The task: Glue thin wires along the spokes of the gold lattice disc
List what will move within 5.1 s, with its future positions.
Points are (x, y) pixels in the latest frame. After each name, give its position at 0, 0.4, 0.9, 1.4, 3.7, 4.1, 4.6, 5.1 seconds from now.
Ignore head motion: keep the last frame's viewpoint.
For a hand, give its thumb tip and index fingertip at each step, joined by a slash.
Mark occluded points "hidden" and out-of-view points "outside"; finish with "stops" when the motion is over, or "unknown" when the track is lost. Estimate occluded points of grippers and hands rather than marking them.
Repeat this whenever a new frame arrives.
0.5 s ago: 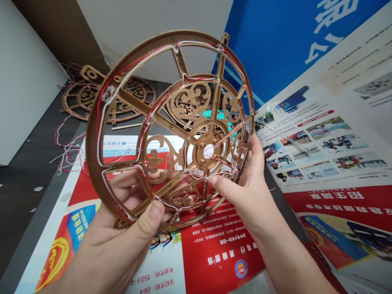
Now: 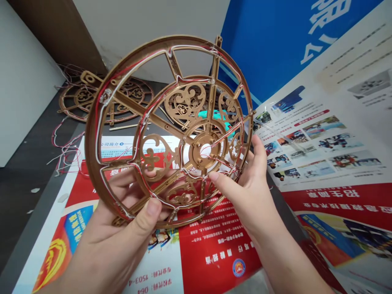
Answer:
gold lattice disc with thin wires: (204, 148) (198, 146) (198, 147) (195, 148) (201, 147) (204, 147) (201, 146) (196, 145)
left hand: (173, 191)/(154, 170) (166, 183)/(150, 164) (168, 179)/(155, 160) (167, 183)/(153, 163) (166, 191)/(152, 165) (164, 196)/(150, 170) (165, 189)/(152, 165) (160, 178)/(149, 160)
right hand: (211, 171)/(255, 136) (211, 168)/(261, 131) (206, 170)/(257, 131) (205, 171)/(258, 129) (204, 174)/(252, 134) (199, 173)/(256, 134) (202, 172)/(256, 133) (223, 163)/(259, 135)

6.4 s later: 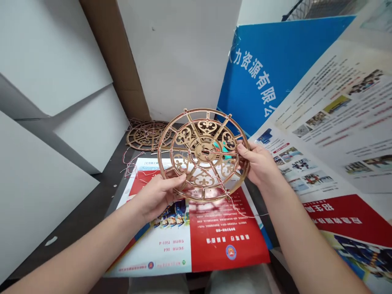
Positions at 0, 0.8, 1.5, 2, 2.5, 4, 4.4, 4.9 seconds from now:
gold lattice disc with thin wires: (205, 151) (193, 142) (197, 145) (196, 146) (194, 146) (199, 149) stops
left hand: (189, 176)/(190, 174) (186, 165)/(184, 162) (187, 169)/(185, 165) (188, 168)/(186, 163) (187, 166)/(184, 162) (187, 172)/(185, 166) stops
right hand: (233, 144)/(236, 146) (199, 172)/(206, 169) (206, 164)/(206, 166) (204, 165)/(206, 167) (209, 163)/(209, 165) (212, 162)/(211, 165) (217, 164)/(209, 164) (216, 165)/(208, 164)

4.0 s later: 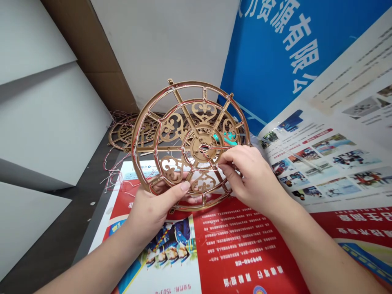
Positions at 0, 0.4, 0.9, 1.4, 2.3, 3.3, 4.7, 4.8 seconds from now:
right hand: (223, 164)/(223, 169) (229, 165)/(220, 167) (229, 167)/(217, 167) (229, 167)/(218, 168) (231, 167)/(217, 170) (219, 168)/(218, 170) (222, 169)/(220, 169) (223, 169)/(221, 171)

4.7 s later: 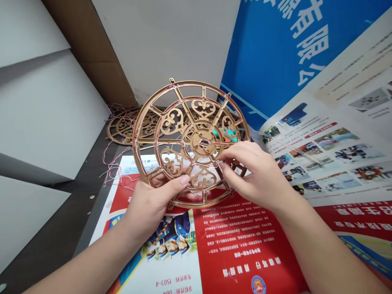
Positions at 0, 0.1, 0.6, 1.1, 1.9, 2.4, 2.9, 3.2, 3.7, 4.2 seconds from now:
gold lattice disc with thin wires: (203, 142) (203, 142) (204, 143) (202, 142) (197, 141) (189, 136) (181, 129) (196, 142) (207, 160) (201, 155)
left hand: (192, 177)/(188, 166) (192, 178)/(188, 167) (194, 177)/(189, 167) (191, 176)/(188, 166) (186, 171)/(182, 163) (179, 166)/(175, 157) (167, 160)/(165, 154) (172, 167)/(172, 161) (185, 180)/(184, 176) (187, 179)/(185, 172)
right hand: (223, 163)/(220, 163) (223, 163)/(222, 165) (224, 165)/(221, 167) (215, 169)/(221, 170) (230, 177)/(229, 175) (239, 173)/(246, 182) (283, 123)/(286, 134) (267, 112)/(272, 122) (256, 124)/(255, 128) (219, 179)/(219, 181)

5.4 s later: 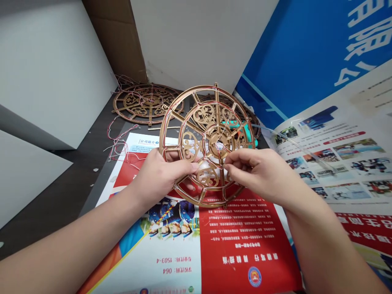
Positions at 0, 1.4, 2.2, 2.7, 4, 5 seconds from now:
gold lattice disc with thin wires: (218, 145) (218, 145) (215, 145) (213, 144) (211, 145) (234, 139)
left hand: (209, 166)/(205, 158) (208, 167)/(204, 163) (204, 165)/(200, 167) (201, 163)/(198, 168) (200, 163)/(198, 168) (206, 163)/(199, 160)
right hand: (227, 168)/(225, 171) (225, 171)/(229, 166) (226, 165)/(230, 162) (231, 166)/(226, 162) (227, 168)/(222, 169) (296, 140)/(296, 133)

